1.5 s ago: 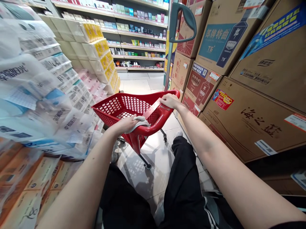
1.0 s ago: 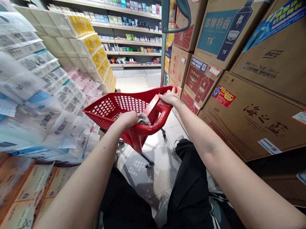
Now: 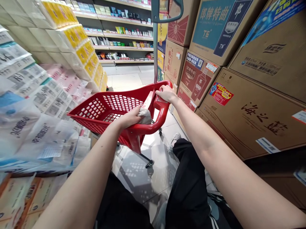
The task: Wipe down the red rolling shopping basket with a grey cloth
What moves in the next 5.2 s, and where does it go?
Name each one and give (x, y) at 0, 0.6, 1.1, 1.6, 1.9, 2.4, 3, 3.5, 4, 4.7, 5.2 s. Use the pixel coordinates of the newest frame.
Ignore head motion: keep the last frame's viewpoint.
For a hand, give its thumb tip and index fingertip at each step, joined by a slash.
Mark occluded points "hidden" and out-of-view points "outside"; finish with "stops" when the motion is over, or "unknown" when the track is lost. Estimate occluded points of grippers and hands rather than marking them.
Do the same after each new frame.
red rolling shopping basket: (123, 116) (125, 116) (125, 117) (129, 117) (128, 122) (123, 126) (124, 124) (122, 128) (120, 131) (122, 127) (119, 132)
grey cloth: (145, 115) (152, 116) (156, 110) (161, 111) (164, 111) (161, 106) (158, 102) (158, 111) (158, 114) (156, 108) (163, 117)
left hand: (144, 118)/(146, 111) (149, 118)/(156, 111) (154, 110)/(150, 100) (161, 114)/(160, 103) (166, 112)/(163, 103) (162, 106)/(158, 98) (160, 100)/(155, 92) (161, 107)/(157, 99) (162, 107)/(157, 100) (157, 102)/(157, 96) (164, 115)/(162, 107)
right hand: (156, 90)/(160, 92) (161, 91)/(163, 91) (162, 91)/(163, 91) (160, 96)/(167, 86) (163, 95)/(167, 85) (164, 95)/(162, 85) (165, 96)/(164, 86) (166, 96)/(161, 86) (165, 95)/(161, 85) (165, 94)/(161, 86) (165, 96)/(160, 88)

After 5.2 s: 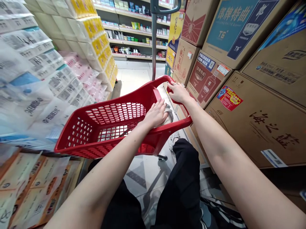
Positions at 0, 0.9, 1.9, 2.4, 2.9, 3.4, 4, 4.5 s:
grey cloth: (167, 114) (156, 102) (161, 107) (158, 106) (157, 101) (168, 115) (160, 119) (166, 123)
left hand: (168, 112)/(167, 104) (161, 97)/(156, 89) (163, 104)/(163, 102) (164, 99)/(161, 94) (161, 93)/(159, 91) (167, 114)/(171, 110) (155, 121)/(159, 114) (160, 127)/(161, 121)

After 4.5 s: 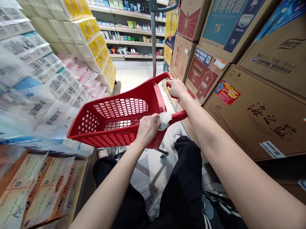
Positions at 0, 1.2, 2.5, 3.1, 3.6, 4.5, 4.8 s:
grey cloth: (164, 120) (158, 117) (140, 124) (158, 119) (123, 128) (123, 128) (145, 122)
left hand: (158, 123)/(159, 117) (152, 121)/(153, 119) (134, 127)/(137, 122) (152, 122)/(155, 118) (123, 130)/(122, 126) (124, 131)/(125, 126) (144, 126)/(144, 121)

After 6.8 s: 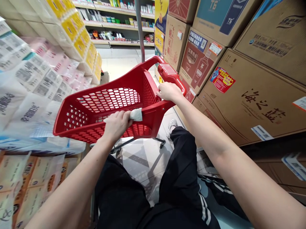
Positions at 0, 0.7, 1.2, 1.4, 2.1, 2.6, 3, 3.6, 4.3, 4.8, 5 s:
grey cloth: (132, 115) (131, 115) (133, 123) (134, 125) (137, 125) (133, 123) (146, 119) (137, 118) (123, 119) (109, 123) (148, 112)

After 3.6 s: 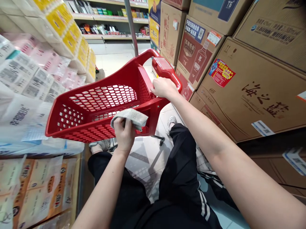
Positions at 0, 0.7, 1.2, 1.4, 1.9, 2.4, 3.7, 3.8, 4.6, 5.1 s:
grey cloth: (131, 118) (116, 119) (102, 124) (142, 111) (115, 118) (145, 109) (115, 119) (112, 119) (101, 121) (98, 125)
left hand: (133, 123)/(132, 116) (119, 119)/(117, 118) (109, 125)/(108, 121) (142, 112)/(141, 107) (121, 119)/(119, 116) (147, 108)/(146, 106) (123, 121)/(118, 114) (122, 121)/(116, 115) (111, 124)/(106, 118) (108, 123)/(105, 122)
right hand: (152, 89)/(156, 87) (150, 88)/(155, 88) (152, 89)/(155, 88) (152, 89)/(156, 88) (152, 86)/(156, 87) (152, 83)/(156, 86) (152, 81)/(158, 83) (152, 82)/(158, 83) (152, 80)/(158, 80) (154, 82)/(159, 83)

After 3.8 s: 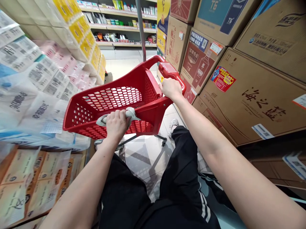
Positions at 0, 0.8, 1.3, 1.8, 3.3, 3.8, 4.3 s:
grey cloth: (122, 116) (112, 117) (109, 121) (109, 119) (149, 106) (170, 83) (131, 107)
left hand: (130, 118)/(125, 112) (121, 120)/(117, 115) (118, 119)/(115, 118) (113, 120)/(114, 117) (151, 101)/(153, 99) (133, 103)/(137, 100) (130, 112)/(129, 112)
right hand: (160, 83)/(164, 85) (160, 82)/(165, 83) (161, 84)/(166, 85) (160, 83)/(164, 85) (167, 93)/(162, 87) (174, 86)/(171, 79) (143, 112)/(135, 109)

